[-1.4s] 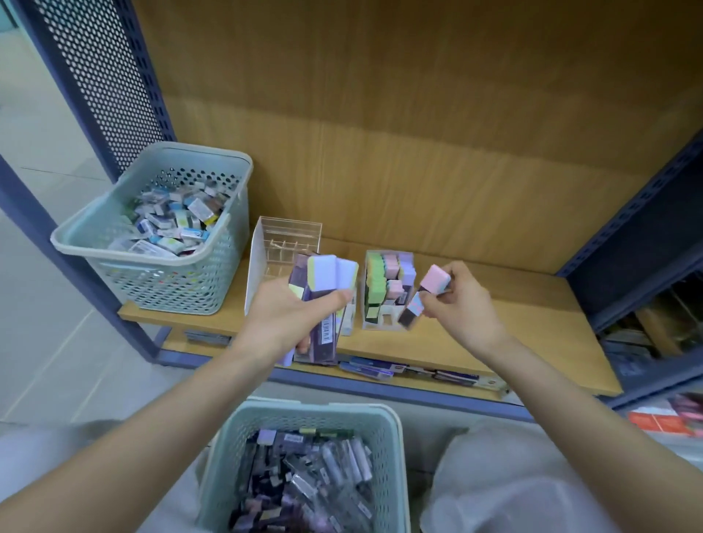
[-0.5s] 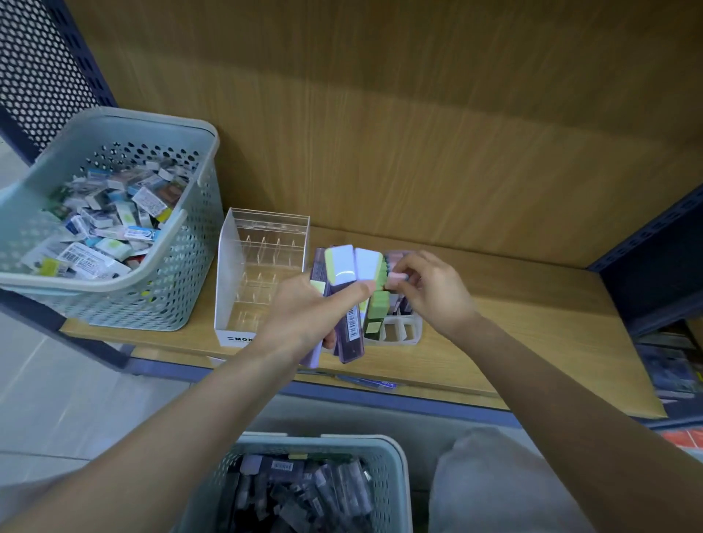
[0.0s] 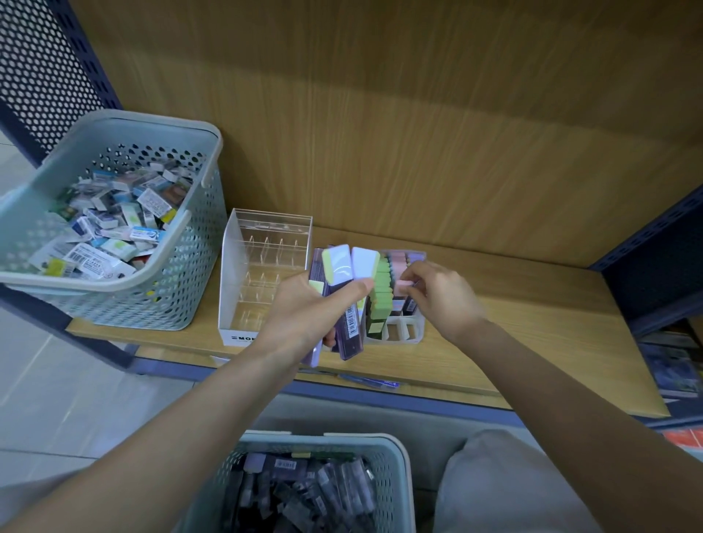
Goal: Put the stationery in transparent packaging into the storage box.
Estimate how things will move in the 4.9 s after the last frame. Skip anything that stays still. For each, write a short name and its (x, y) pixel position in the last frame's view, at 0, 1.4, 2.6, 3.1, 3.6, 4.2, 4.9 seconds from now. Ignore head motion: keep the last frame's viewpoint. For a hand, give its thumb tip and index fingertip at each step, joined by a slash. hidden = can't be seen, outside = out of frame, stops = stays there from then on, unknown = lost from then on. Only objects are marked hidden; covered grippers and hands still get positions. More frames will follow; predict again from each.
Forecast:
purple-capped lead refill case: (364, 273) (415, 302) (421, 294) (417, 298) hidden hidden hidden
purple-capped lead refill case: (343, 301) (345, 315) (342, 316) (344, 317) (358, 330) (402, 298) (426, 300)
bunch of purple-capped lead refill cases: (325, 304) (327, 319) (324, 319) (327, 319) (340, 333) (327, 320) (334, 319)
left hand: (369, 276)/(354, 302) (366, 291)/(352, 300) (363, 293)/(349, 304) (369, 296)/(352, 308) (390, 329)/(380, 327) (375, 303)/(367, 307) (355, 297)/(350, 293)
right hand: (405, 281)/(405, 280) (425, 300)/(420, 296) (435, 281)/(430, 274) (432, 285)/(422, 273) (352, 310)/(357, 289) (424, 299)/(429, 287) (437, 290)/(434, 296)

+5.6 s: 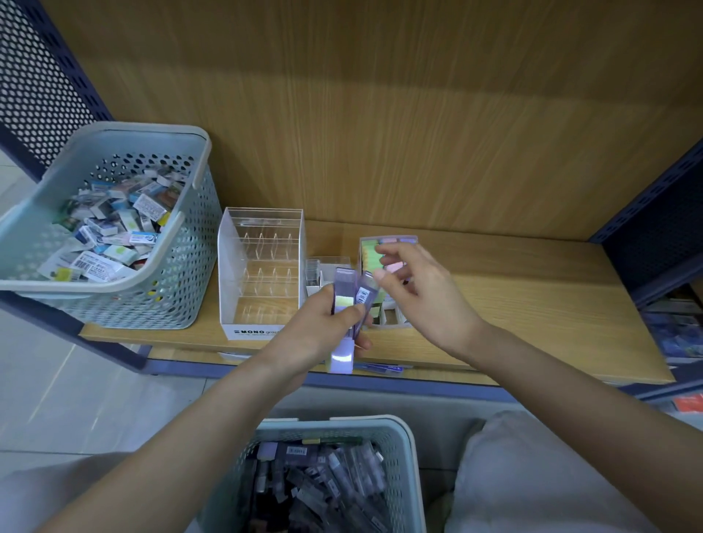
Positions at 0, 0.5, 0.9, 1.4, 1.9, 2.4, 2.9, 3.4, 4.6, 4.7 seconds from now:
purple-capped lead refill case: (364, 301) (392, 296) (402, 334) (421, 287) (415, 296) (415, 292) hidden hidden hidden hidden
bunch of purple-capped lead refill cases: (344, 319) (337, 315) (353, 300) (338, 298) (346, 294) (364, 303) (397, 313) (427, 290) (417, 298) (416, 299)
left hand: (361, 299)/(370, 296) (355, 297)/(357, 300) (381, 289)/(377, 293) (343, 290)/(350, 281) (350, 288)/(357, 284) (358, 313)/(362, 302) (398, 308)/(392, 298) (375, 284)/(383, 265) stops
right hand: (375, 268)/(372, 250) (409, 271)/(414, 262) (382, 332)/(367, 293) (424, 279)/(420, 276) (434, 285)/(415, 276) (421, 276)/(402, 258) (396, 329)/(377, 283) (433, 287)/(434, 277) (424, 288)/(426, 279) (451, 320)/(436, 299)

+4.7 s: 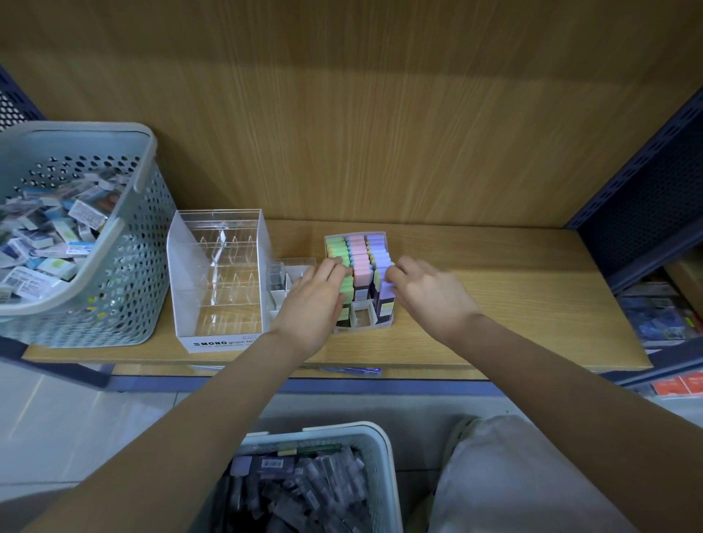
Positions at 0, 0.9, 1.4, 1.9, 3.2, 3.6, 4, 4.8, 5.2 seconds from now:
pink-capped lead refill case: hidden hidden hidden hidden hidden outside outside (240, 498) (226, 485)
pink-capped lead refill case: hidden hidden hidden hidden hidden outside outside (218, 511) (198, 475)
purple-capped lead refill case: hidden hidden hidden hidden outside outside outside (176, 503) hidden
clear lead refill case: hidden hidden hidden hidden hidden hidden hidden (168, 500) (162, 469)
left hand: (340, 288)/(351, 262) (239, 522)/(254, 503) outside/(271, 528) outside/(265, 528) (148, 509)/(152, 512) (158, 531)/outside outside (176, 497)/(210, 488) (213, 456)/(205, 439)
right hand: (423, 319)/(406, 298) (325, 484)/(309, 457) outside/(293, 525) (295, 507)/(298, 505) outside outside outside/(297, 532) (243, 531)/(225, 517) (220, 502)/(217, 523)

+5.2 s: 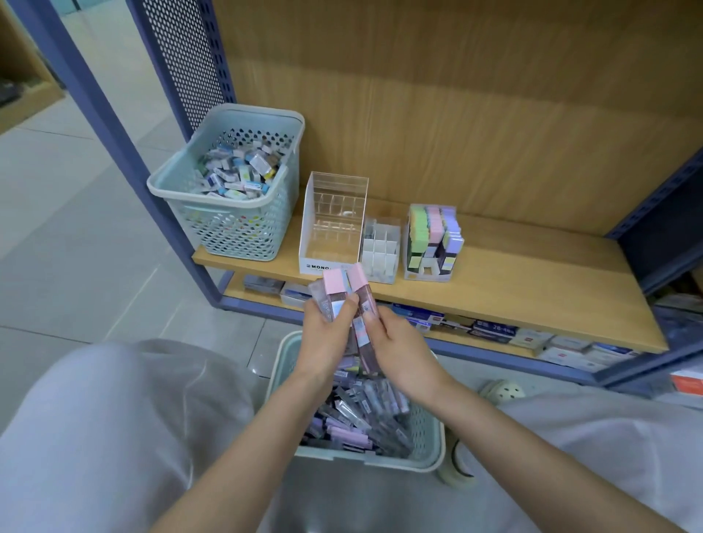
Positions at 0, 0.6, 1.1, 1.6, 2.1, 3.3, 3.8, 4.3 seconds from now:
pink-capped lead refill case: (366, 302) (444, 244) (438, 234) (439, 241) (435, 248) hidden hidden hidden
pink-capped lead refill case: (339, 308) (369, 210) (396, 200) (390, 197) (390, 200) (403, 218) (451, 198) (436, 241)
pink-capped lead refill case: hidden (375, 253) (399, 237) (395, 232) (395, 233) (406, 251) (397, 236) (398, 236)
clear lead refill case: (321, 299) (353, 201) (381, 191) (376, 186) (376, 189) (386, 204) stops
left hand: (354, 293)/(342, 293) (384, 205)/(372, 195) (409, 195)/(396, 187) (403, 187)/(390, 184) (403, 190)/(391, 185) (415, 185)/(413, 205) (398, 193)/(402, 200) (396, 192)/(396, 202)
right hand: (364, 308)/(356, 325) (436, 233)/(437, 234) (445, 223)/(444, 224) (444, 232)/(443, 231) (437, 232)/(433, 233) (409, 204)/(408, 181) (462, 183)/(464, 169) (440, 231)/(438, 229)

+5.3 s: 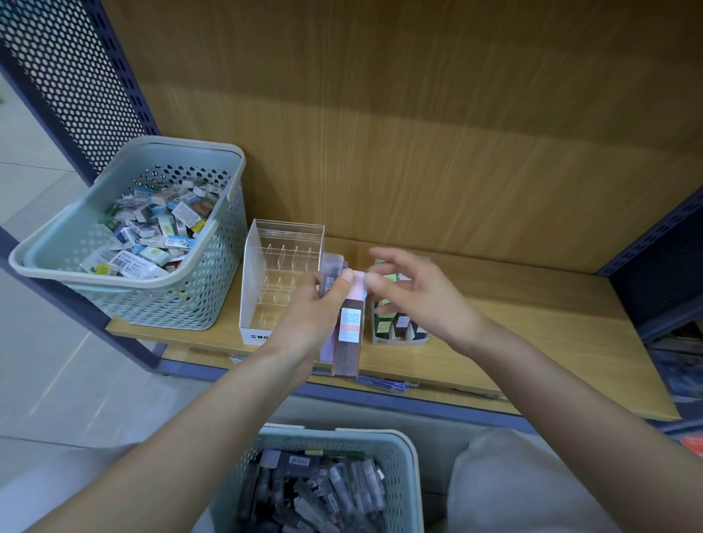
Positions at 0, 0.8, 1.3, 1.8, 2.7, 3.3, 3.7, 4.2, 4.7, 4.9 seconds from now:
pink-capped lead refill case: (349, 324) (413, 315) (410, 310) (406, 319) hidden hidden hidden hidden hidden hidden
purple-capped lead refill case: (328, 321) (334, 320) (333, 321) (333, 322) (368, 340) (381, 328) (410, 300) (416, 315) (423, 312) (432, 314)
clear lead refill case: (331, 276) (330, 278) (329, 279) (330, 279) (359, 298) (340, 282) stops
left hand: (349, 264)/(348, 269) (344, 267)/(346, 274) (343, 268)/(348, 276) (344, 270)/(349, 277) (377, 297)/(394, 297) (356, 283)/(357, 284) (359, 275)/(366, 280) (358, 273)/(366, 278) (358, 276)/(366, 280) (361, 278)/(369, 283)
right hand: (364, 278)/(362, 252) (418, 301)/(415, 297) (411, 298)/(406, 294) (416, 304)/(408, 297) (377, 299)/(379, 283) (403, 365)/(396, 342) (404, 283)/(395, 285) (418, 301)/(413, 303) (426, 293)/(421, 284) (438, 300)/(431, 293)

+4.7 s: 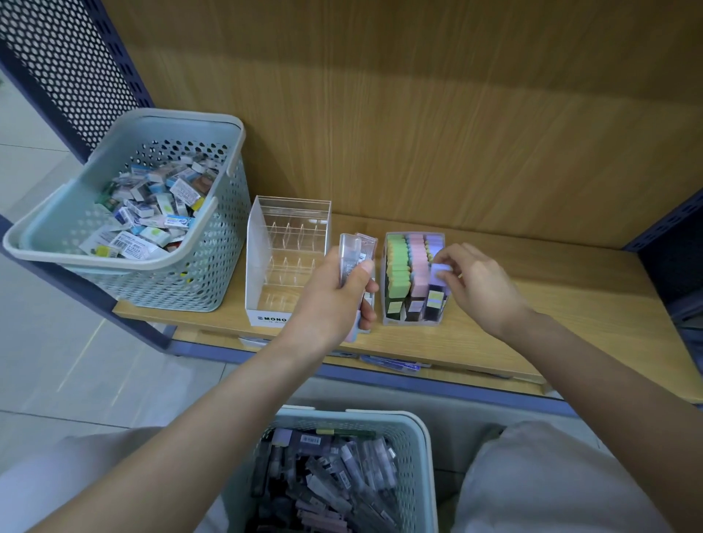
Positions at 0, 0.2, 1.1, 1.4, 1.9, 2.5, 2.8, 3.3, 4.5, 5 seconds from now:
pink-capped lead refill case: (359, 288) (362, 290) (365, 292) (369, 302) (394, 300) (403, 343) (433, 281) (423, 296) (418, 298) (417, 300)
clear lead refill case: (349, 259) (352, 261) (356, 263) (363, 270) (364, 284) (375, 290) (355, 274) (367, 280) (353, 293) (351, 348)
left hand: (368, 254)/(376, 258) (370, 256)/(379, 262) (373, 257)/(382, 262) (378, 267)/(389, 276) (382, 282)/(398, 289) (391, 293)/(400, 294) (362, 274)/(356, 282) (367, 279)/(371, 291) (346, 298)/(348, 292) (354, 327)/(336, 312)
right hand: (441, 271)/(435, 262) (453, 279)/(446, 271) (453, 291)/(449, 282) (447, 282)/(431, 266) (408, 270)/(409, 253) (393, 360)/(383, 311) (429, 271)/(432, 256) (429, 288)/(425, 282) (408, 281)/(403, 265) (352, 353)/(328, 305)

